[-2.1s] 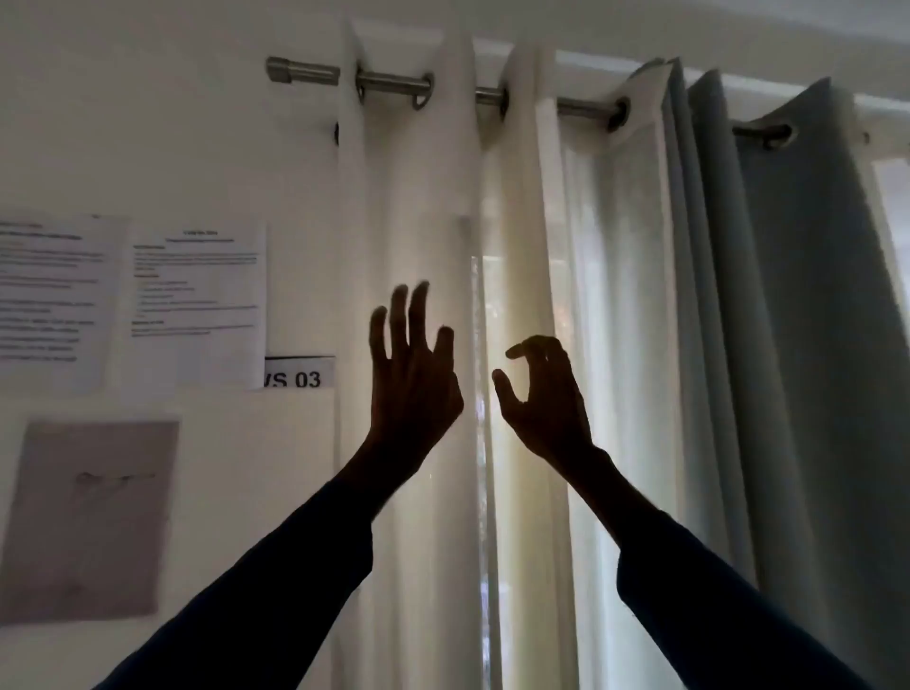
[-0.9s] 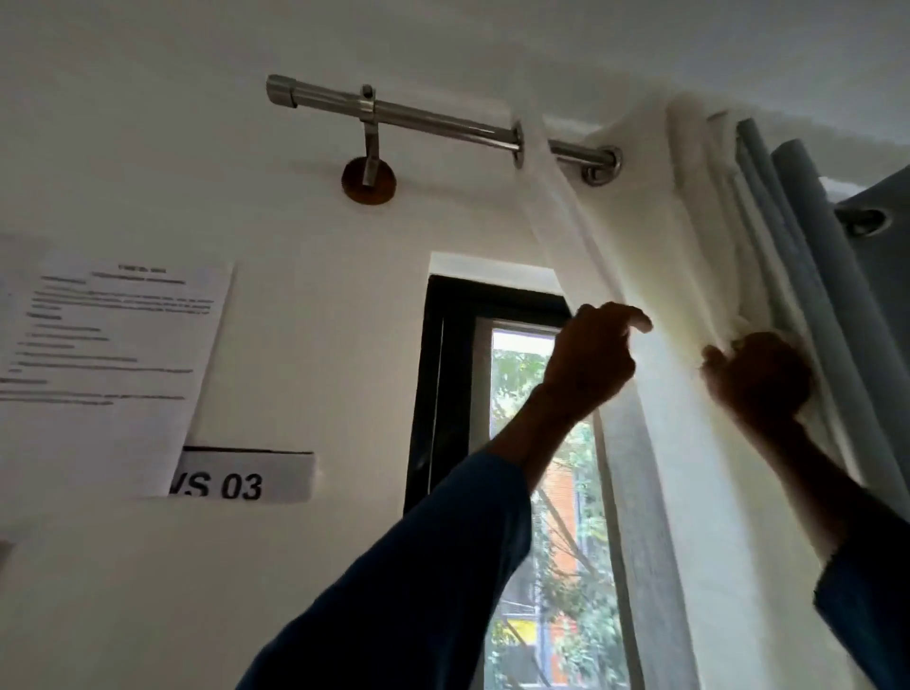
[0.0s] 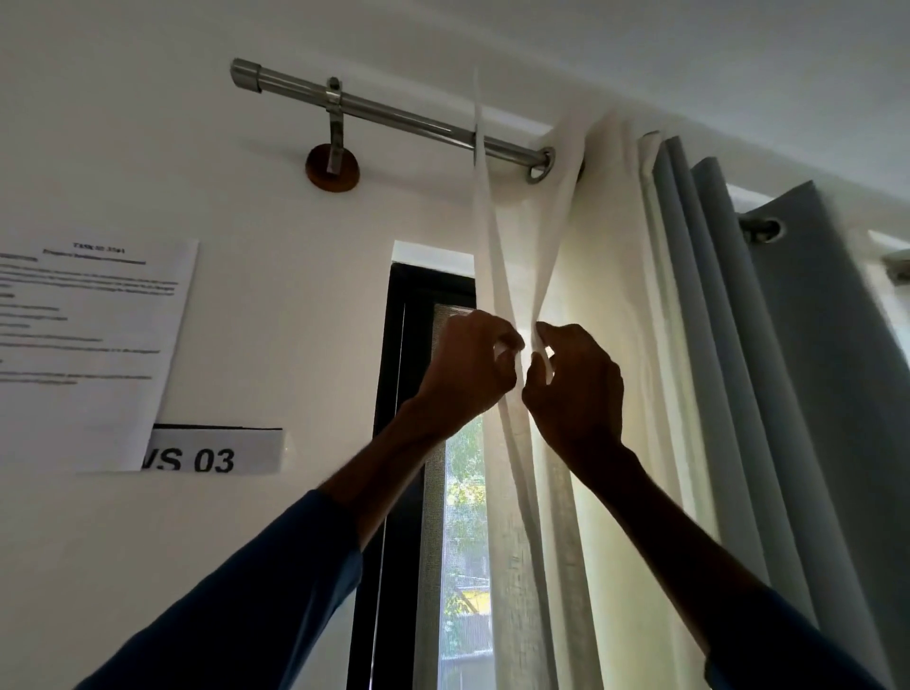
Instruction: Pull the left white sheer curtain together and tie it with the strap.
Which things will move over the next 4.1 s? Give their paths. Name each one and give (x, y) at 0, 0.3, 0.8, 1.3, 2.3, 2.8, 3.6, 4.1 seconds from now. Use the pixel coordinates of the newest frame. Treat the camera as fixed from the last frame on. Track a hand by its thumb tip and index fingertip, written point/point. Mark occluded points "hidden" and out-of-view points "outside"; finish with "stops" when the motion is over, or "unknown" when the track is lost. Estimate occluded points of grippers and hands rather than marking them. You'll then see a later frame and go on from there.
white sheer curtain: (590, 398) (604, 411) (597, 422) (549, 411) (561, 420) (565, 415) (573, 423) (568, 432)
left hand: (506, 346)/(520, 345) (527, 351)/(538, 364) (541, 363)/(523, 355) (452, 353)/(474, 322) (496, 382)/(509, 360) (534, 358)/(505, 390) (508, 374)/(527, 335) (471, 389)/(466, 351)
right hand: (545, 358)/(540, 339) (538, 366)/(542, 355) (567, 385)/(560, 377) (615, 333)/(626, 333) (560, 396)/(560, 380) (517, 413)/(518, 418) (634, 376)/(649, 379) (460, 340)/(445, 336)

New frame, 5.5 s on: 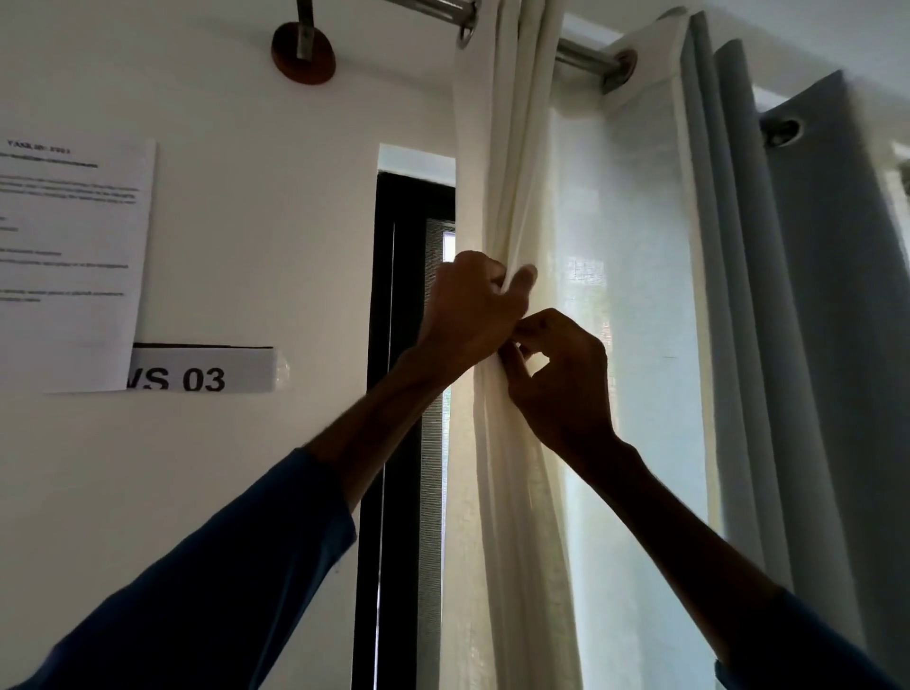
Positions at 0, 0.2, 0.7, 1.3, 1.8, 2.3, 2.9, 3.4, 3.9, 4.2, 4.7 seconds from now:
white sheer curtain: (555, 370) (563, 367) (564, 352) (504, 360) (524, 359) (534, 372) (532, 393) (519, 419) (529, 534) (541, 605) outside
left hand: (524, 271)/(495, 314) (509, 296)/(495, 311) (495, 296)/(486, 314) (474, 299)/(475, 308) (510, 302)/(507, 273) (525, 298)/(516, 303) (521, 306)/(513, 320) (496, 322)/(490, 306) (490, 428)/(468, 417) (502, 530)/(482, 530) outside
right hand: (509, 342)/(506, 336) (526, 340)/(529, 344) (651, 311)/(687, 284) (478, 274)/(478, 288) (542, 330)/(547, 319) (535, 351)/(544, 309) (550, 345)/(572, 314) (531, 348)/(514, 352) (545, 475)/(552, 462) (544, 572)/(561, 560) outside

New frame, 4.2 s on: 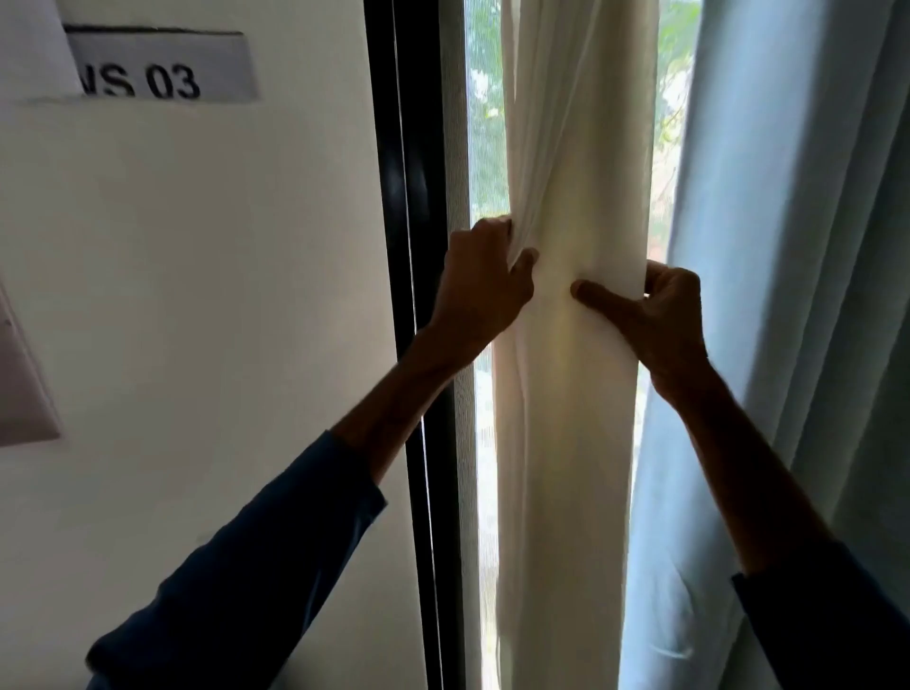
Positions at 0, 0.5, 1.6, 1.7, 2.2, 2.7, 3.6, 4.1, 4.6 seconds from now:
white sheer curtain: (569, 313) (570, 438) (573, 492) (573, 491) (561, 486) (557, 486) (526, 488) (542, 487) (538, 477)
white fabric tie strap: hidden hidden outside outside outside (553, 627) (541, 657) (573, 615) (536, 611)
left hand: (534, 245)/(513, 250) (534, 454)/(511, 484) (572, 546)/(554, 589) (595, 552)/(570, 599) (599, 587)/(539, 608) (566, 568)/(542, 569) (529, 558)/(510, 556) (535, 577)/(514, 571) (539, 580)/(510, 585)
right hand: (576, 283)/(594, 275) (578, 508)/(592, 504) (547, 607)/(557, 619) (562, 608)/(570, 630) (564, 617)/(567, 631) (557, 620)/(566, 607) (544, 671)/(545, 665) (598, 608)/(600, 598) (530, 585)/(537, 580)

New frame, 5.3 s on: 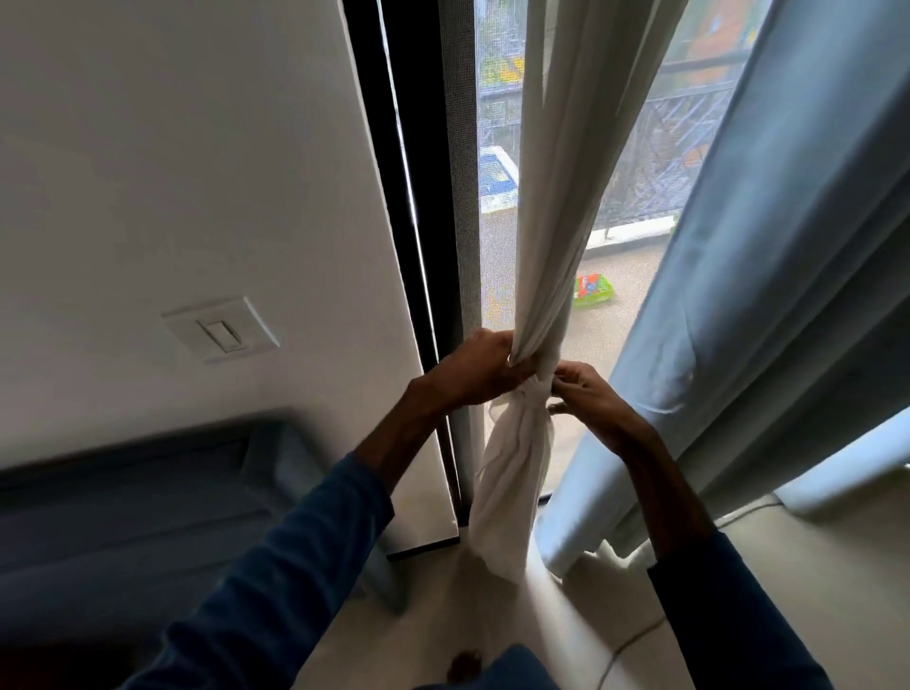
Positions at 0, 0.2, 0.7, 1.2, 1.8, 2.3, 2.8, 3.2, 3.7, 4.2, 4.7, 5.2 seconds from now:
white sheer curtain: (555, 242) (560, 242) (561, 249) (552, 261) (533, 251) (559, 253) (567, 256) (559, 261) (553, 263) (543, 255) (547, 246) (551, 249)
white fabric tie strap: (532, 391) (538, 390) (512, 447) (538, 420) (554, 396) (538, 406) (489, 457) (496, 447) (517, 428) (541, 419) (541, 381) (523, 384)
left hand: (538, 358)/(523, 355) (544, 359)/(524, 358) (539, 366)/(537, 364) (537, 364)/(523, 381) (532, 368)/(517, 372) (541, 397)/(533, 362) (547, 394)/(522, 391) (546, 386)/(515, 387) (531, 383)/(519, 391) (537, 376)/(513, 385) (541, 355)/(537, 376) (540, 348)/(532, 380)
right hand: (538, 379)/(527, 386) (545, 372)/(533, 376) (530, 409)/(536, 405) (539, 425)/(531, 404) (594, 391)/(577, 376) (540, 391)/(539, 382) (556, 404)/(553, 387) (543, 417)/(551, 414) (501, 427)/(517, 407) (567, 422)/(563, 424) (557, 382)/(551, 370) (536, 380)/(534, 381)

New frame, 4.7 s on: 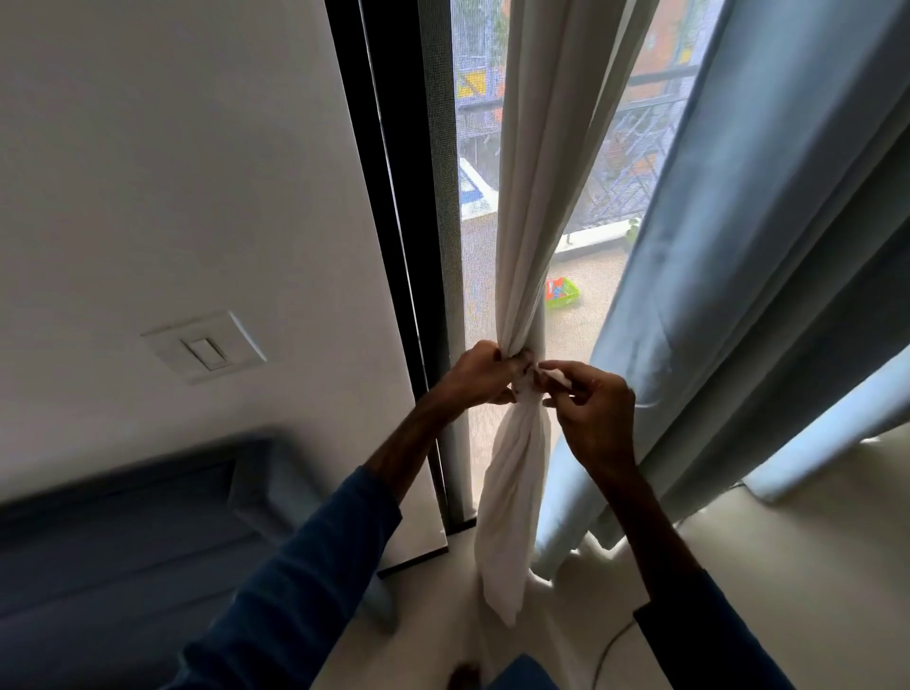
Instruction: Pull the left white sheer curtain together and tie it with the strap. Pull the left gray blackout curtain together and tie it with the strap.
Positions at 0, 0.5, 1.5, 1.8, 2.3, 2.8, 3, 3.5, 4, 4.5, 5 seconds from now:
white fabric tie strap: (537, 377) (520, 381) (531, 392) (530, 392) (520, 376) (535, 352) (535, 352) hidden hidden hidden hidden
left hand: (530, 354)/(527, 374) (529, 346)/(523, 378) (538, 360)/(523, 383) (536, 352)/(518, 379) (548, 344)/(511, 385) (726, 186)/(699, 170) outside unknown
right hand: (549, 378)/(542, 367) (529, 378)/(526, 378) (540, 401)/(540, 374) (534, 401)/(536, 364) (565, 396)/(554, 364) (719, 232)/(721, 208) outside unknown

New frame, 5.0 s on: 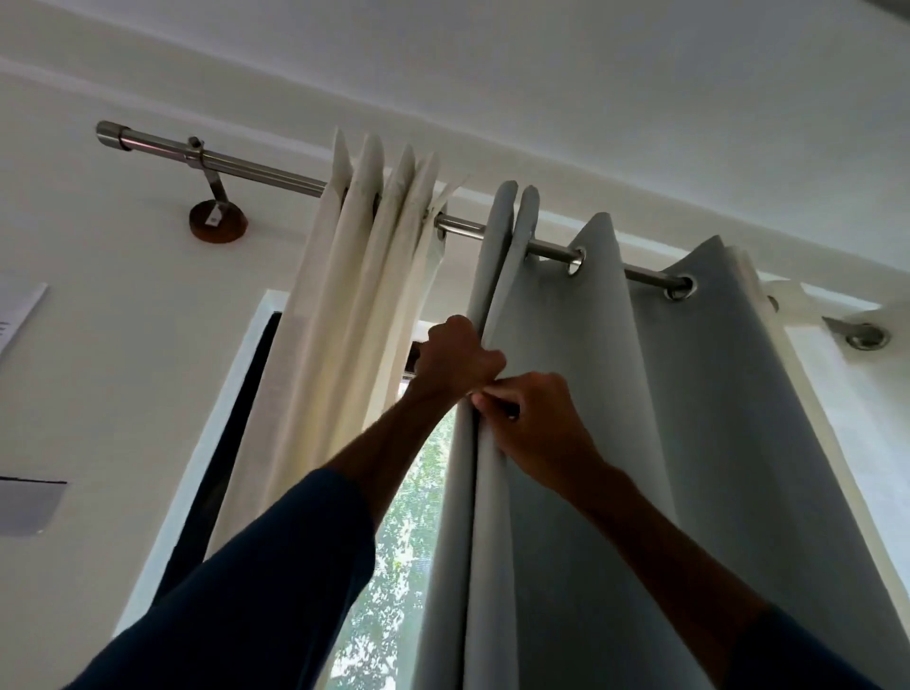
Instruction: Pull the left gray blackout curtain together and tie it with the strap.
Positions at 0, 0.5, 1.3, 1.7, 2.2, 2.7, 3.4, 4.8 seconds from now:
gray blackout curtain: (604, 455) (601, 453) (626, 480) (639, 489) (612, 486) (546, 485) (561, 510) (553, 530)
left hand: (501, 349)/(469, 350) (512, 364)/(495, 317) (541, 371)/(521, 396) (548, 399)/(527, 395) (536, 410)/(515, 391) (528, 409)/(520, 382) (549, 440)/(530, 432) (526, 433)/(523, 402)
right hand: (481, 392)/(488, 424) (606, 390)/(630, 389) (531, 422)/(531, 400) (629, 407)/(647, 444) (684, 427)/(684, 429) (535, 424)/(532, 413) (556, 483)/(542, 481) (554, 478)/(539, 480)

